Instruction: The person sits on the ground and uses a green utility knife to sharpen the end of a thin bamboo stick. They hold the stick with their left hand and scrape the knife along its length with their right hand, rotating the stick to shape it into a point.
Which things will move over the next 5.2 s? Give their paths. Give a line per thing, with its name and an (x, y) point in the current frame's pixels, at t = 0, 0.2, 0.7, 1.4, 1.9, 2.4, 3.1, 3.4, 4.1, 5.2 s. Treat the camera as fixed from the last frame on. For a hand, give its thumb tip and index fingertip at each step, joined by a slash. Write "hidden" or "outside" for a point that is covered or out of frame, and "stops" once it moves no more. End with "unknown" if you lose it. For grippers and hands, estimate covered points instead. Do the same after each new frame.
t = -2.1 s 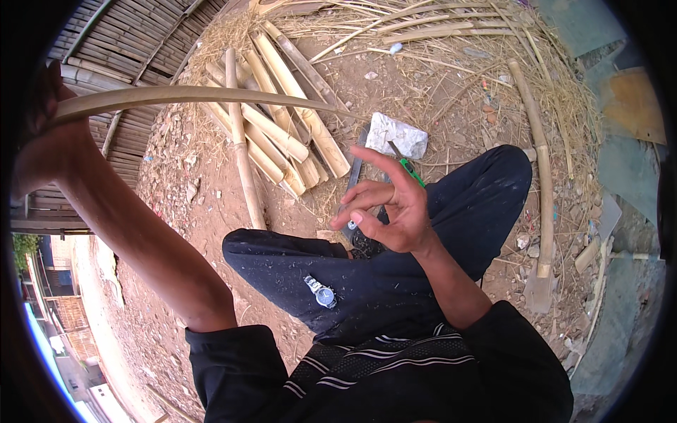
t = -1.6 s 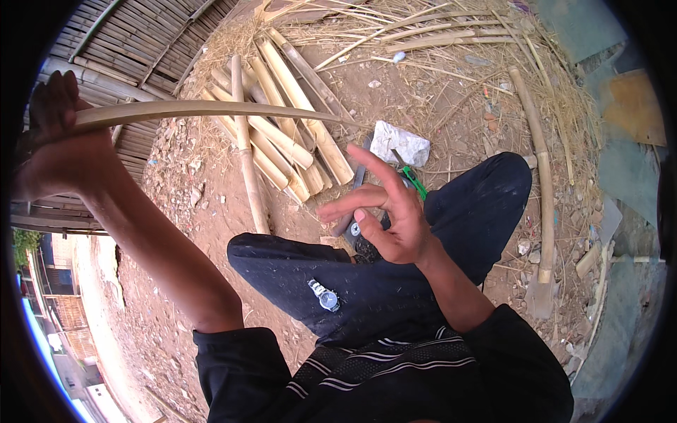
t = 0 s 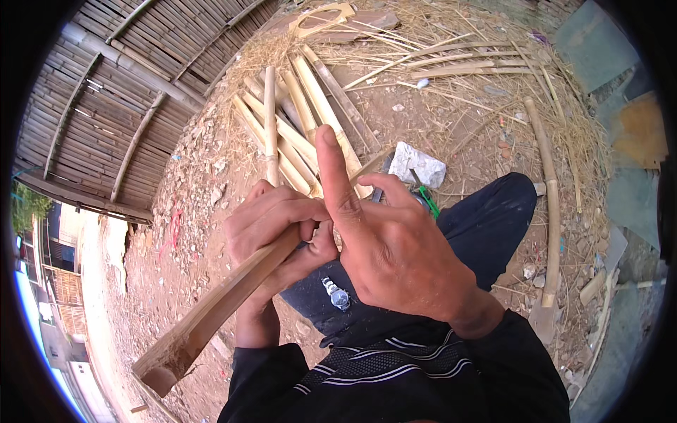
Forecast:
thin tapered bamboo stick: (270, 259) (264, 259) (235, 183) (269, 220) (266, 221) (234, 149) (256, 126) (285, 76) (274, 96) (306, 131)
green utility knife: (424, 194) (424, 194) (424, 194) (424, 194) (424, 194) (424, 194) (424, 194) (424, 194) (439, 161) (500, 267)
left hand: (329, 219)/(326, 213) (323, 213)/(317, 212) (170, 212)/(198, 131) (363, 215)/(343, 182) (360, 205)/(347, 192) (199, 118)/(242, 100) (57, 128)/(77, 102) (108, 67)/(134, 74) (110, 133)/(165, 80) (111, 168)/(146, 134)
right hand: (345, 233)/(330, 134) (357, 224)/(361, 115) (373, 202)/(413, 108) (377, 209)/(425, 99) (374, 217)/(421, 99) (386, 163)/(407, 99) (402, 143)/(413, 98) (429, 177)/(437, 172) (441, 174)/(440, 176) (490, 272)/(501, 260)

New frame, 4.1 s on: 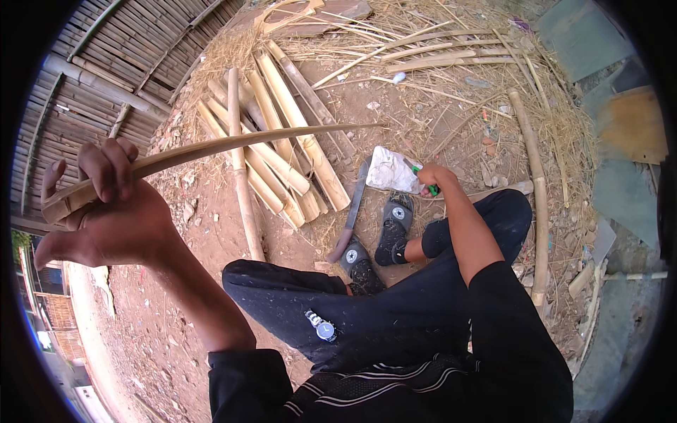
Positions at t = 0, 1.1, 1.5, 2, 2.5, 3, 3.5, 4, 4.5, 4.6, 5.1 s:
thin tapered bamboo stick: (212, 147) (262, 178) (265, 188) (248, 206) (239, 225) (240, 233) (244, 260) (237, 303) (247, 295) (250, 298) (248, 279)
green utility knife: (422, 177) (491, 297) (512, 297) outside outside outside (503, 409) (314, 327) (304, 314) (325, 291) (321, 275)
left hand: (42, 251)/(71, 171) (59, 278)/(75, 238) (60, 269)/(86, 245) (75, 272)/(104, 259) (83, 292)/(115, 281) (87, 298)/(122, 288) (98, 325)/(140, 317) (119, 361)/(156, 333) (134, 370)/(160, 332) (137, 371)/(163, 331) (127, 360)/(154, 323)
right hand: (423, 181)/(421, 182) (479, 291)/(490, 274) (495, 279)/(526, 257) (495, 309)/(509, 243) (480, 313)/(513, 227) (457, 313)/(483, 239) (445, 301)/(440, 258) (344, 283)/(345, 274) (340, 272)/(350, 276) (347, 256)/(357, 262) (338, 254)/(352, 255)

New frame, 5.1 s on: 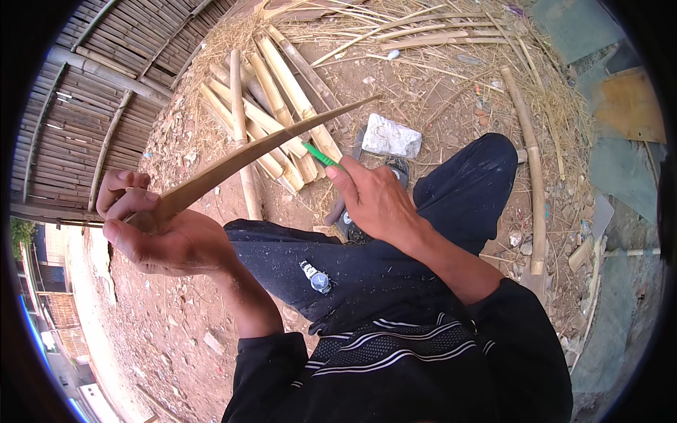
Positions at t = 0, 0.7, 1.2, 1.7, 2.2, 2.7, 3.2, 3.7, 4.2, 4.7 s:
green utility knife: (314, 152) (340, 150) (313, 153) (310, 157) (348, 135) (330, 145) (351, 134) (347, 131) (353, 117) (341, 116)
left hand: (110, 232)/(149, 196) (115, 241)/(149, 212) (113, 241)/(146, 212) (115, 239)/(146, 216) (114, 240)/(148, 216) (115, 247)/(150, 229) (111, 241)/(145, 226) (110, 237)/(144, 221) (111, 237)/(144, 221) (108, 236)/(139, 211)
right hand: (333, 174)/(347, 181) (355, 173)/(357, 177) (329, 172)/(339, 172) (331, 168)/(343, 169) (351, 153)/(358, 152) (345, 152)/(353, 154) (355, 150)/(363, 153) (357, 140)/(364, 140) (359, 130)/(369, 135) (365, 129)/(342, 154)

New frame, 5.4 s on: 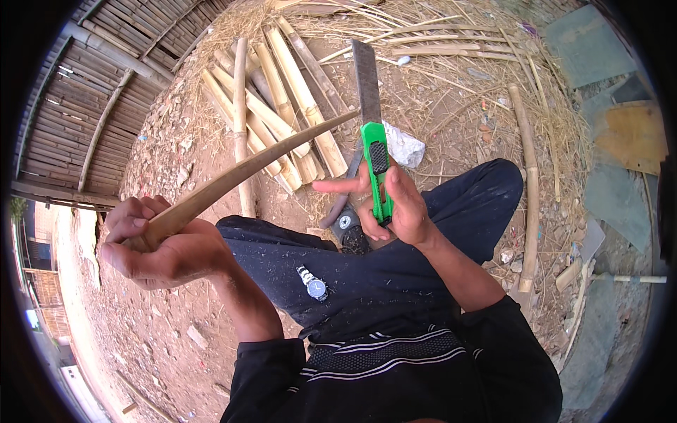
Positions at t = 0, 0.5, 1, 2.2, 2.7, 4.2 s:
thin tapered bamboo stick: (250, 166) (252, 168) (254, 168) (259, 148) (255, 159) (261, 156)
green utility knife: (373, 141) (389, 137) (314, 169) (328, 134) (337, 143) (345, 127)
left hand: (105, 252)/(141, 224) (104, 255)/(142, 224) (104, 257)/(144, 226) (101, 234)/(127, 209) (106, 244)/(138, 236) (108, 249)/(142, 237)
right hand: (399, 162)/(356, 155) (408, 159)/(373, 171) (337, 183)/(347, 180) (340, 150)/(348, 147) (356, 154)/(365, 156) (365, 139)/(372, 143)

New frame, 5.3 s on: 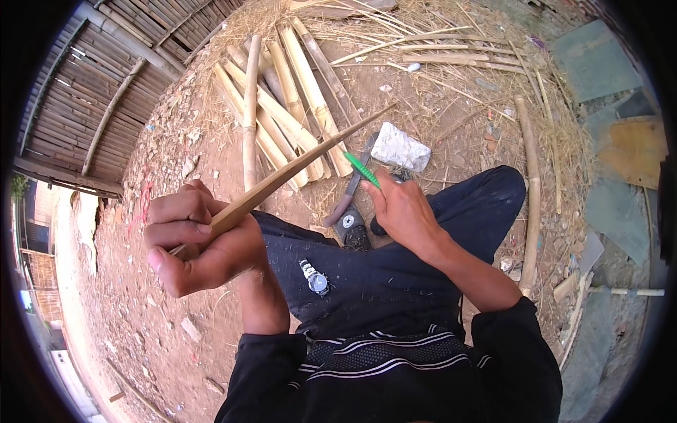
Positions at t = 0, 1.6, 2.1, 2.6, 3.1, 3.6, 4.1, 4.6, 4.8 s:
thin tapered bamboo stick: (279, 178) (258, 194) (270, 187) (280, 169) (276, 165) (286, 154) (277, 153) (268, 164) (272, 155)
green utility knife: (357, 164) (357, 155) (326, 182) (364, 151) (333, 160) (384, 142) (367, 125) (308, 182) (320, 168)
left hand: (152, 245)/(191, 237) (131, 256)/(190, 221) (143, 248)/(189, 229) (147, 225)/(186, 224) (133, 229)/(172, 218) (130, 220)/(171, 210) (128, 219)/(161, 211) (130, 233)/(166, 223) (130, 215)/(168, 208)
right hand: (366, 190)/(377, 189) (366, 181)/(374, 185) (354, 188)/(365, 189) (370, 172)/(375, 170) (355, 176)/(363, 177) (380, 156)/(387, 159) (369, 144)/(375, 150) (343, 190)/(352, 187) (339, 191)/(348, 187)

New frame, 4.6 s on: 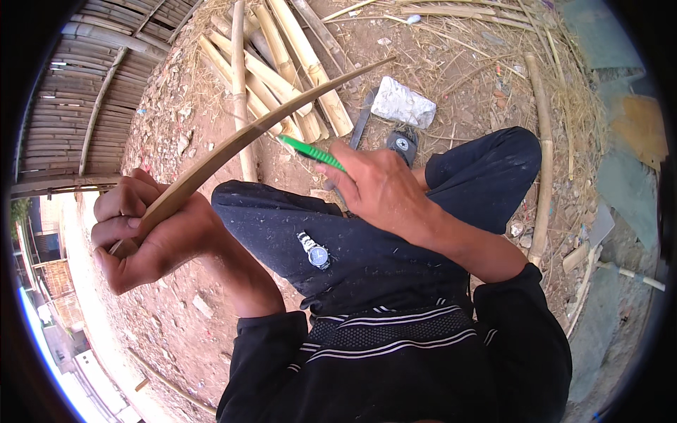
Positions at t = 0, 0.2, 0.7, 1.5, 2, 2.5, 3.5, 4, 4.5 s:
thin tapered bamboo stick: (243, 136) (247, 125) (246, 155) (267, 147) (271, 149) (291, 150) (292, 140) (274, 141) (264, 134)
green utility knife: (300, 148) (313, 131) (289, 172) (366, 130) (360, 119) (363, 131) (377, 121) (341, 137) (367, 103)
left hand: (102, 242)/(137, 222) (98, 223)/(137, 206) (112, 259)/(153, 232) (116, 262)/(160, 234) (115, 272)/(164, 233) (137, 290)/(185, 252) (132, 286)/(175, 249) (122, 267)/(162, 239) (109, 248)/(152, 222)
right hand: (341, 155)/(351, 152) (336, 157)/(347, 151) (329, 196)/(347, 189) (371, 167)/(382, 166) (376, 147)/(385, 152) (376, 154)/(376, 172) (377, 136)/(388, 175) (363, 136)/(377, 165) (366, 115)/(378, 147)

